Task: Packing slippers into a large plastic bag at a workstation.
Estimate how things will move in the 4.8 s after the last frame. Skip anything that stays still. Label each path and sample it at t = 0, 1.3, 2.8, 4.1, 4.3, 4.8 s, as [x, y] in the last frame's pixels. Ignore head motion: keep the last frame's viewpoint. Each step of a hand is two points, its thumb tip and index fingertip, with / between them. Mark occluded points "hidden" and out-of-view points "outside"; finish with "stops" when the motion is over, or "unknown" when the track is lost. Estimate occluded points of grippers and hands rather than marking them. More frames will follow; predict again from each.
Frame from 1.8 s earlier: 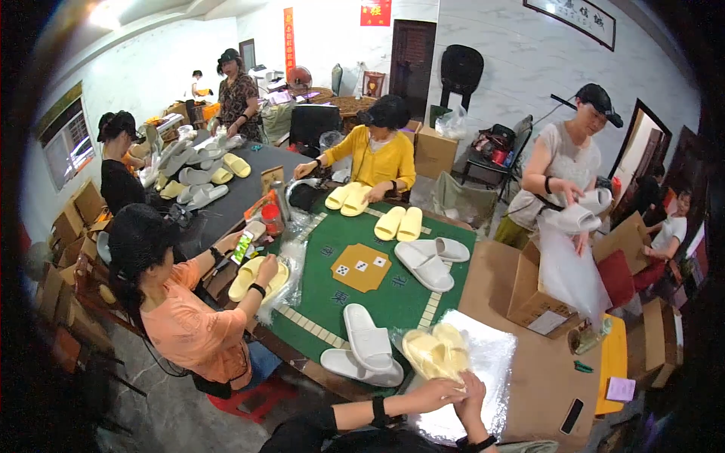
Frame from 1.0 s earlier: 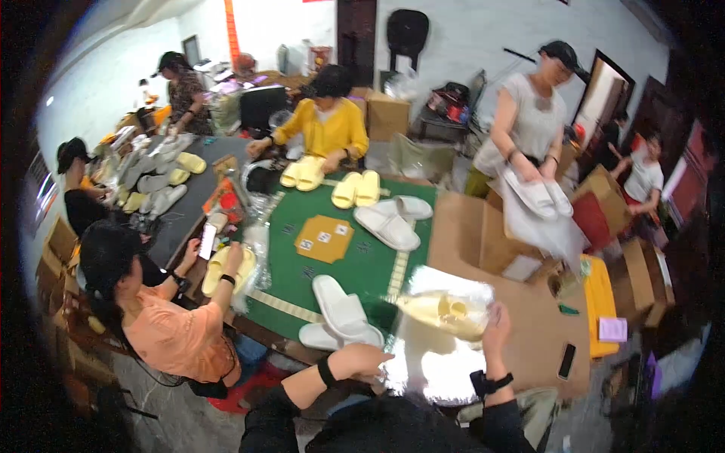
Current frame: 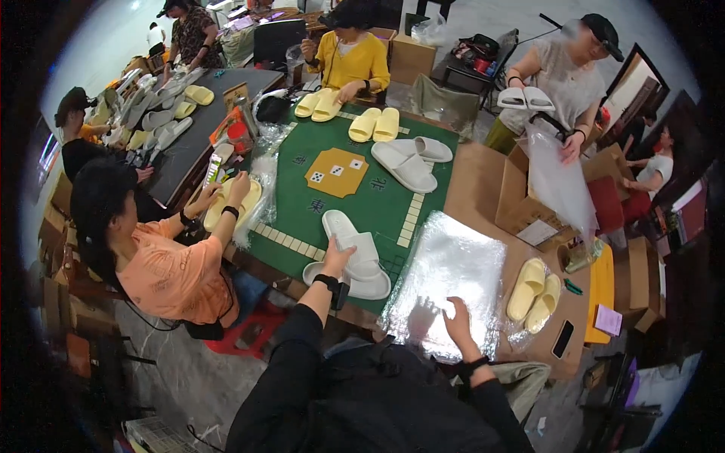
pair of grey slippers: [349, 260] [337, 285] [371, 283] [462, 316] [456, 316] [461, 312]
left hand: [357, 247]/[337, 236] [332, 318]/[333, 314] [359, 292]/[368, 279] [438, 316]/[430, 314] [395, 329]/[399, 322] [388, 310]/[390, 305]
right hand: [442, 312]/[449, 299] [360, 275]/[360, 274] [425, 309]/[420, 302] [450, 329]/[453, 323] [433, 326]/[435, 314] [446, 312]/[449, 309]

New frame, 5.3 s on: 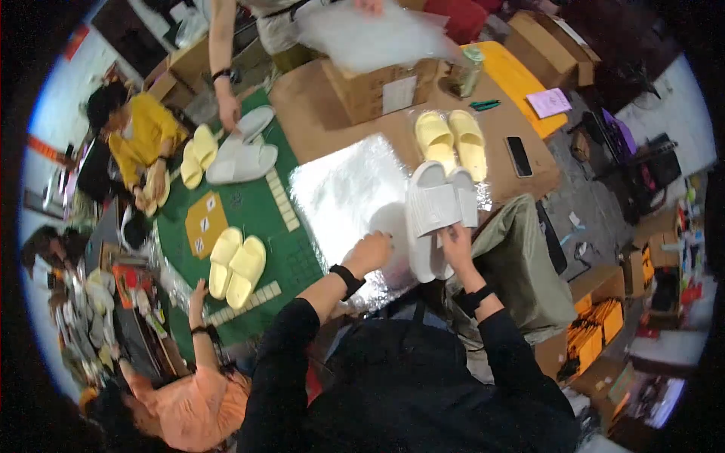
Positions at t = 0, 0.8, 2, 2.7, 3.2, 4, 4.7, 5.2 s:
pair of grey slippers: [439, 217] [402, 280] [408, 288] [415, 258] [386, 196] [374, 247] [436, 130] [436, 152]
clear plastic bag: [351, 215] [371, 213] [368, 209] [378, 211] [403, 206] [379, 258] [448, 134] [456, 160]
left hand: [392, 248]/[389, 241] [369, 298]/[369, 276] [363, 256]/[363, 247] [382, 255]/[390, 239] [401, 289]/[419, 281] [404, 254]/[413, 235] [343, 285]/[340, 273] [325, 280]/[323, 272]
right hand: [440, 230]/[441, 223] [413, 282]/[413, 282] [427, 290]/[426, 293] [404, 269]/[409, 265] [382, 232]/[385, 222] [454, 227]/[455, 212] [513, 125]/[503, 125] [504, 174]/[498, 171]

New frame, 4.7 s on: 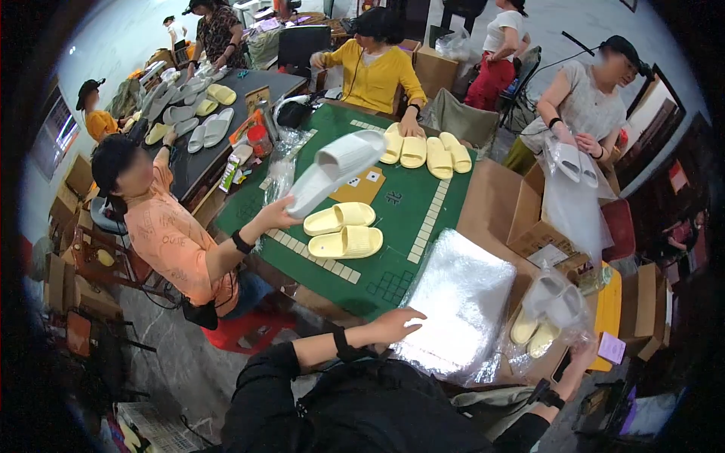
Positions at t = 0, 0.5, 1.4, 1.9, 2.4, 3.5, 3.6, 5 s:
pair of grey slippers: [555, 299] [540, 312] stops
pair of yellow slippers: [343, 231] [343, 231] [330, 215] [364, 229] [433, 253] [531, 356] [531, 356] [541, 341]
clear plastic bag: [556, 308] [539, 329] [536, 322] stops
left hand: [421, 327]/[425, 318] [402, 311]/[404, 304] [353, 262]/[357, 278] [378, 244]/[383, 246] [409, 245]/[411, 245] [407, 338]/[412, 329] [405, 336]/[410, 327] [403, 340]/[416, 335]
right hand: [593, 337]/[587, 333] [551, 365]/[550, 360] [478, 363]/[475, 362] [462, 373]/[459, 370] [455, 357]/[452, 356] [514, 343]/[514, 338] [484, 345]/[477, 342] [455, 327]/[463, 317]

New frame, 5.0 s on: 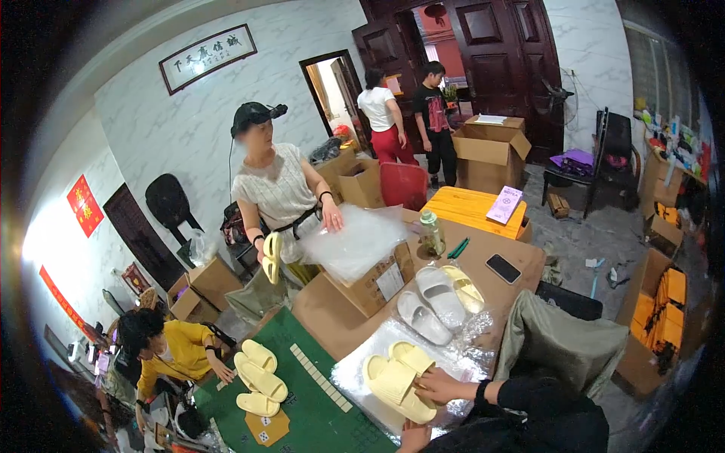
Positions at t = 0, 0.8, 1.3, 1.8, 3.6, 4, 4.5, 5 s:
pair of yellow slippers: [400, 381] [451, 408] [440, 399] [395, 370] [409, 285] [413, 301] stops
clear plastic bag: [397, 374] [403, 368] [392, 370] [384, 368] [412, 293] [420, 306] stops
left hand: [429, 428]/[428, 417] [408, 408]/[405, 400] [402, 406]/[400, 394] [407, 406]/[393, 395] [407, 426]/[408, 421] [354, 432]/[342, 436] [321, 424]/[303, 436] [315, 417]/[314, 418]
right hand: [419, 392]/[414, 383] [460, 410]/[447, 403] [444, 404]/[442, 396] [417, 383]/[413, 369] [451, 274]/[446, 265] [467, 315]/[455, 298] [470, 404]/[456, 400] [446, 397]/[435, 392]

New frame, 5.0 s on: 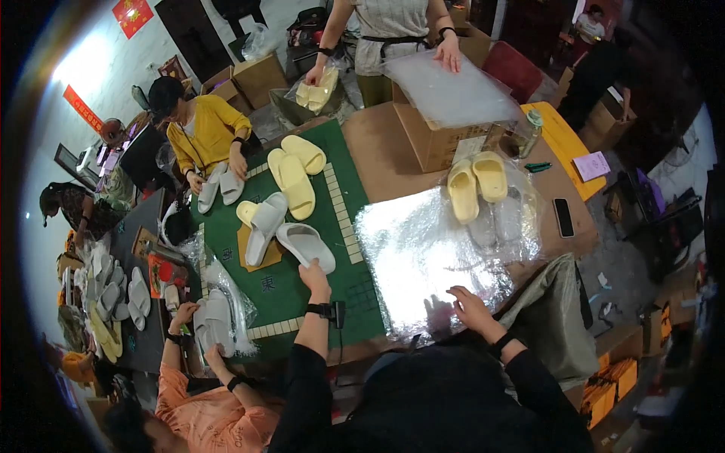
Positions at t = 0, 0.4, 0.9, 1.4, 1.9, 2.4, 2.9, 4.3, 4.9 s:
pair of grey slippers: [288, 238] [331, 245] [383, 263] [365, 293] [379, 292] [435, 277] [438, 277] [447, 272] [478, 330]
left hand: [316, 257]/[313, 258] [361, 283]/[356, 279] [403, 312]/[393, 293] [369, 303]/[344, 299] [369, 308]/[344, 299] [406, 289]/[397, 286] [419, 301]/[411, 296] [424, 322]/[425, 310] [417, 293]/[416, 290]
right hand: [457, 304]/[450, 293] [423, 286]/[421, 270] [417, 283]/[413, 264] [427, 302]/[423, 285] [436, 303]/[432, 285] [477, 259]/[477, 250] [470, 275]/[469, 266] [463, 280]/[459, 272] [497, 320]/[484, 317]

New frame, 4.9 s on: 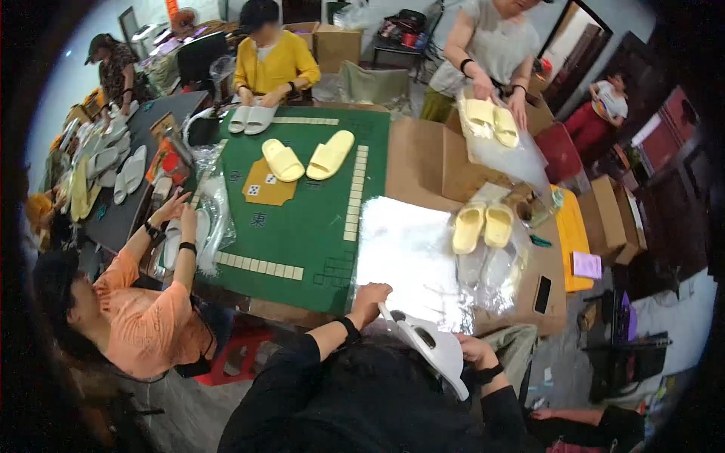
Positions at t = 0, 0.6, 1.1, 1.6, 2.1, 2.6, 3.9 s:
pair of grey slippers: [431, 349] [428, 354] [428, 320] [426, 279] [397, 268] [351, 240] [470, 234]
clear plastic bag: [408, 260] [404, 265] [404, 265] [407, 259] [395, 258] [346, 242] [447, 238]
left hand: [389, 293]/[389, 291] [373, 314]/[377, 304] [384, 304]/[398, 284] [394, 316]/[420, 305] [366, 313]/[374, 307] [349, 274]/[355, 268] [443, 282]/[450, 271]
right hand: [448, 351]/[437, 343] [442, 354]/[434, 349] [433, 325]/[429, 316] [424, 308]/[426, 295] [390, 273]/[399, 268] [367, 274]/[365, 240] [490, 253]/[523, 257]

